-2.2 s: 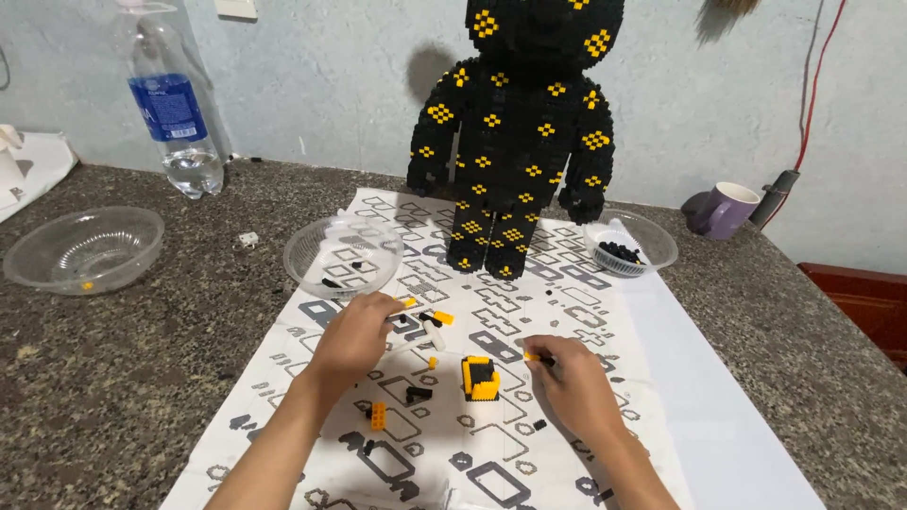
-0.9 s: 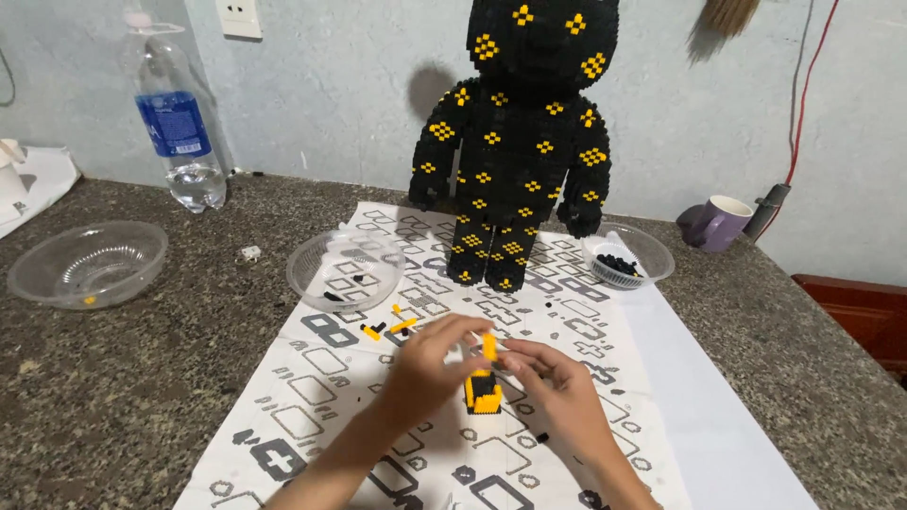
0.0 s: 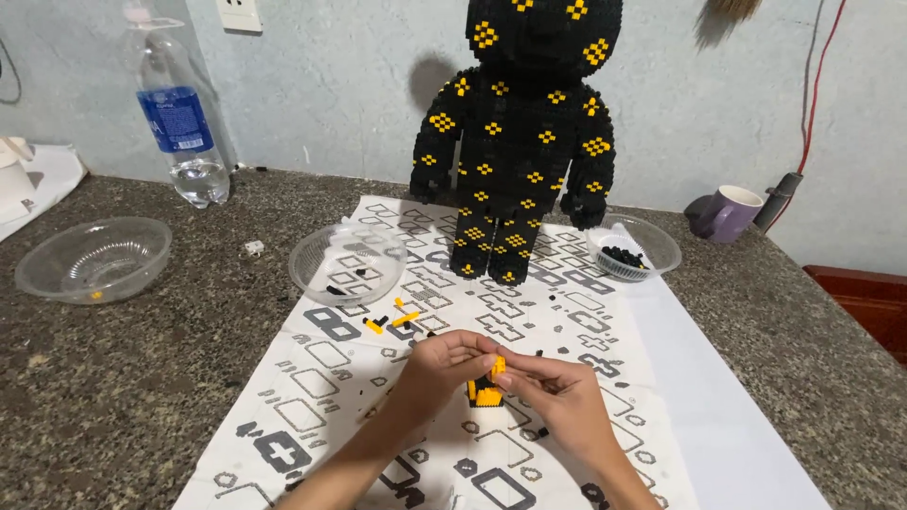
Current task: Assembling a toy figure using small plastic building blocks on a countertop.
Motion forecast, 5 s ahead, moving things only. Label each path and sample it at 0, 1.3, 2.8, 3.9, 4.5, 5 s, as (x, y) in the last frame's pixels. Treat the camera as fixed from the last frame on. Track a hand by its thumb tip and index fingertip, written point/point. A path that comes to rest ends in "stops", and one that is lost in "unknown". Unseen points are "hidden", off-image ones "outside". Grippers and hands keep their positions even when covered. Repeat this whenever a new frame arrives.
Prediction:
small yellow brick piece: (497, 368) (493, 361) (503, 363) (500, 370) (518, 362) (520, 355)
left hand: (488, 358)/(494, 353) (488, 359)/(498, 350) (485, 356)/(492, 353) (489, 375)/(491, 371) (469, 363)/(472, 352) (473, 390)/(478, 383)
right hand: (508, 378)/(501, 354) (505, 378)/(503, 344) (510, 369)/(502, 343) (507, 374)/(494, 356) (521, 357)/(515, 336) (498, 411)/(495, 373)

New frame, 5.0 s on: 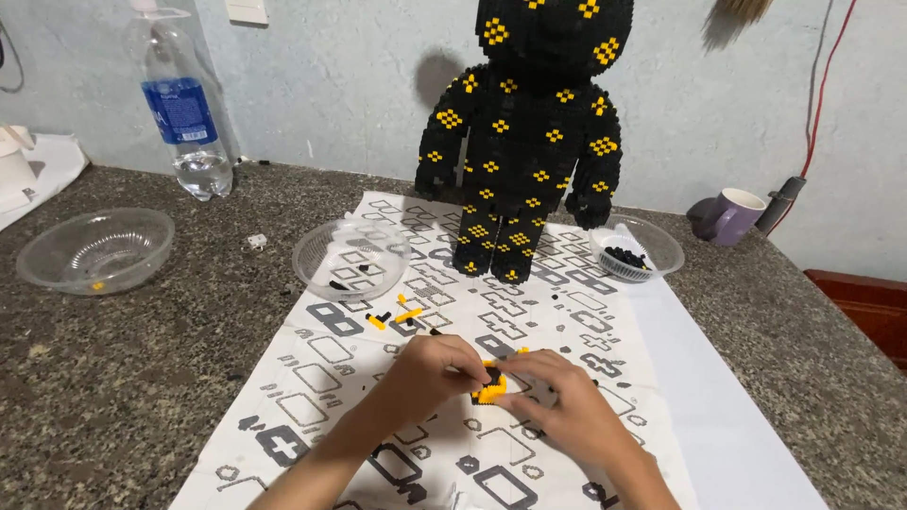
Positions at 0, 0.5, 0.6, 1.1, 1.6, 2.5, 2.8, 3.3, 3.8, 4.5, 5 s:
small yellow and black block assembly: (489, 384) (491, 372) (493, 368) (499, 363) (498, 363) (495, 372) (496, 372) (494, 373) (495, 374) (491, 376) (488, 381)
small white toy hammer: hidden hidden hidden hidden hidden hidden hidden hidden hidden (422, 356) (481, 361)
left hand: (476, 385)/(481, 378) (476, 384)/(482, 375) (480, 383)/(486, 370) (480, 381)/(482, 377) (481, 382)/(480, 380) (479, 384)/(478, 383) (475, 380)/(476, 382) (476, 379)/(478, 378) (475, 380)/(479, 382) (424, 355)/(419, 337) (478, 366)/(480, 364)
right hand: (501, 406)/(498, 369) (497, 401)/(495, 388) (499, 398)/(499, 385) (500, 397)/(505, 385) (499, 396)/(503, 385) (497, 403)/(500, 391) (497, 402)/(497, 388) (500, 397)/(494, 380) (499, 396)/(493, 381) (496, 400)/(494, 371) (490, 397)/(491, 381)

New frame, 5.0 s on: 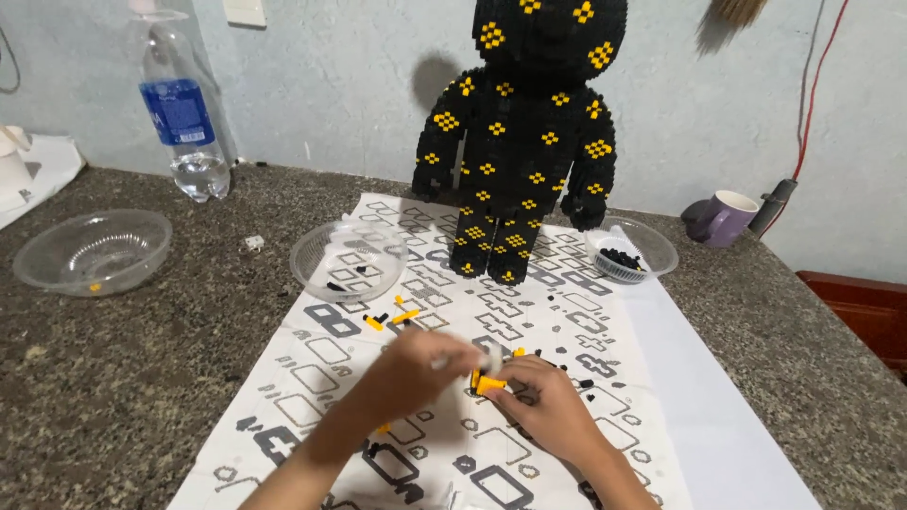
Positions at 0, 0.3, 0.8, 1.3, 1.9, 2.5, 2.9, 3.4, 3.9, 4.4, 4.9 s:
small white toy hammer: (480, 360) (482, 351) (493, 359) (471, 354) (416, 335) (437, 358) (373, 356) stops
black brick strip: (440, 337) (440, 337) (440, 337) (440, 337) (440, 337) (440, 337) (451, 352) (490, 362) (502, 359) (511, 360) (539, 354)
left hand: (477, 365)/(479, 363) (461, 357)/(462, 370) (475, 365)/(481, 368) (465, 358)/(466, 361) (416, 331)/(413, 323) (436, 337)/(440, 322) (447, 365)/(452, 347) (491, 366)/(495, 348) (490, 367)/(492, 354) (489, 364)/(486, 353) (479, 357)/(475, 339)
right hand: (488, 396)/(489, 381) (492, 399)/(491, 388) (493, 402)/(489, 382) (493, 400)/(490, 381) (516, 371)/(509, 357) (512, 366)/(507, 361) (511, 368)/(507, 360) (505, 373)/(500, 354) (512, 364)/(505, 351) (509, 370)/(504, 358) (535, 359)/(530, 351)

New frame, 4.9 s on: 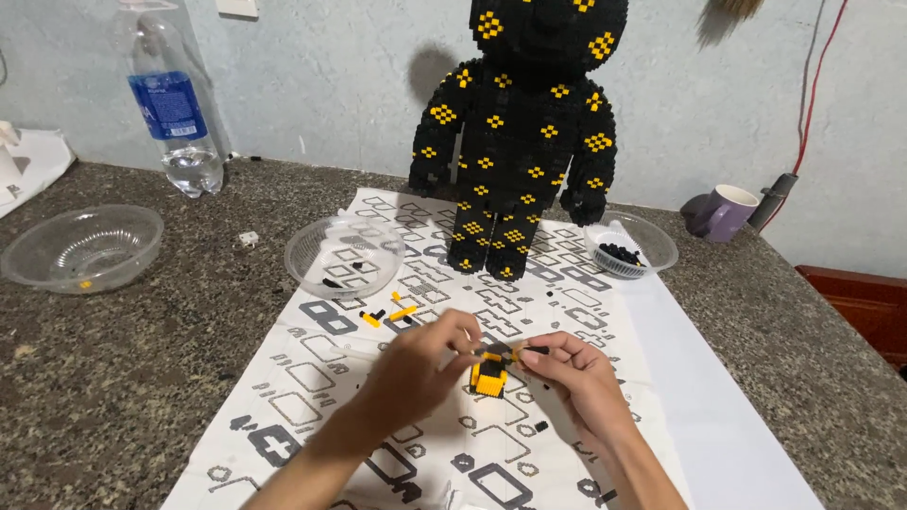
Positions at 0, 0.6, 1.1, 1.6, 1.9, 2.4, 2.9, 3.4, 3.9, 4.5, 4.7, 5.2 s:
black brick strip: (536, 350) (503, 342) (547, 361) (503, 349) (502, 354) (500, 363) (499, 371) (502, 369) (504, 373) (514, 381) (514, 381) hidden
left hand: (475, 354)/(471, 336) (468, 352)/(474, 341) (457, 355)/(456, 349) (498, 376)/(500, 366) (492, 378)/(493, 371) (495, 385)/(484, 384) (493, 377)/(486, 371) (496, 376)/(499, 362) (502, 375)/(508, 367) (462, 337)/(461, 321) (461, 341)/(464, 332) (473, 378)/(468, 367)
right hand: (531, 355)/(527, 347) (524, 348)/(511, 339) (527, 357)/(522, 345) (514, 362)/(500, 342) (510, 369)/(495, 349) (508, 377)/(490, 357) (512, 373)/(493, 353) (518, 372)/(496, 351) (515, 371)/(499, 349) (537, 345)/(520, 330) (521, 353)/(510, 349) (495, 390)/(494, 370)

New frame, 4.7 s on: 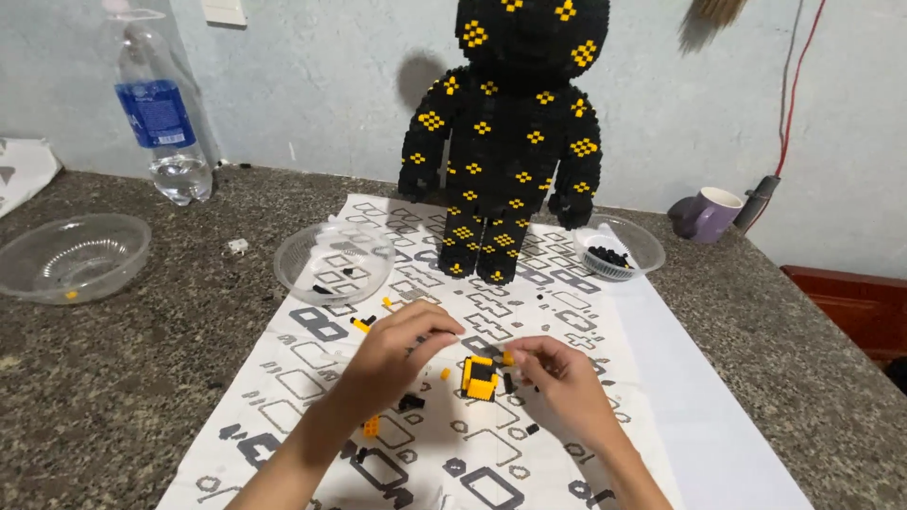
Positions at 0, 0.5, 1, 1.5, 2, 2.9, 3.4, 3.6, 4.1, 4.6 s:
small white toy hammer: (358, 356) (358, 356) (358, 356) (358, 356) (358, 356) (358, 356) (358, 356) (358, 356) (407, 362) (454, 367)
left hand: (454, 342)/(457, 333) (466, 380)/(460, 369) (468, 382)/(461, 374) (467, 380)/(462, 377) (467, 379)/(461, 376) (458, 380)/(462, 378) (468, 378)/(469, 365) (469, 375)/(472, 359) (421, 364)/(424, 340) (454, 370)/(450, 367)
right hand: (513, 354)/(503, 351) (488, 391)/(487, 372) (485, 397)/(482, 383) stops

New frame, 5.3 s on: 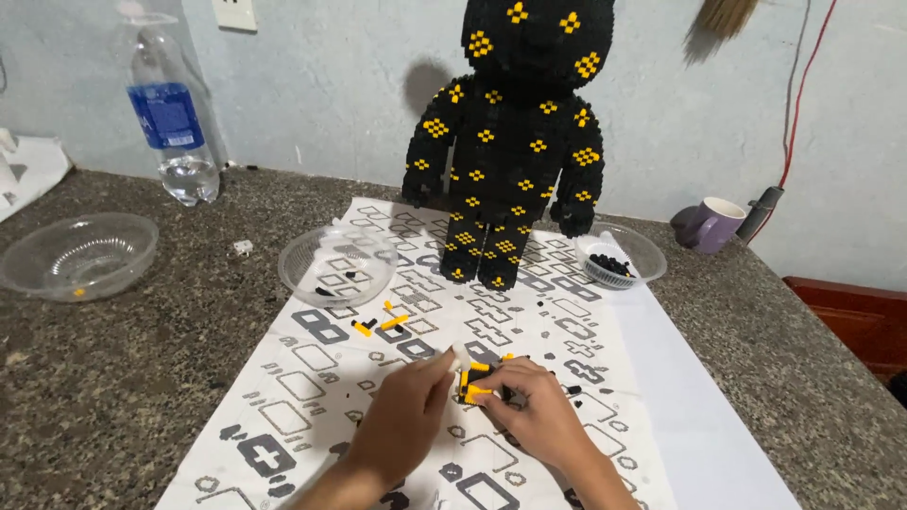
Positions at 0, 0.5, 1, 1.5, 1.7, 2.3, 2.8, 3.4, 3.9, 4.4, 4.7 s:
small white toy hammer: (458, 358) (454, 357) (457, 371) (458, 372) (428, 364) (386, 373) (347, 381) stops
left hand: (452, 376)/(452, 360) (445, 378)/(448, 361) (449, 386)/(447, 383) (452, 391)/(453, 366) (416, 381)/(423, 356) (458, 394)/(462, 372) (471, 387)/(473, 366) (465, 382)/(476, 364) (462, 394)/(470, 375) stops

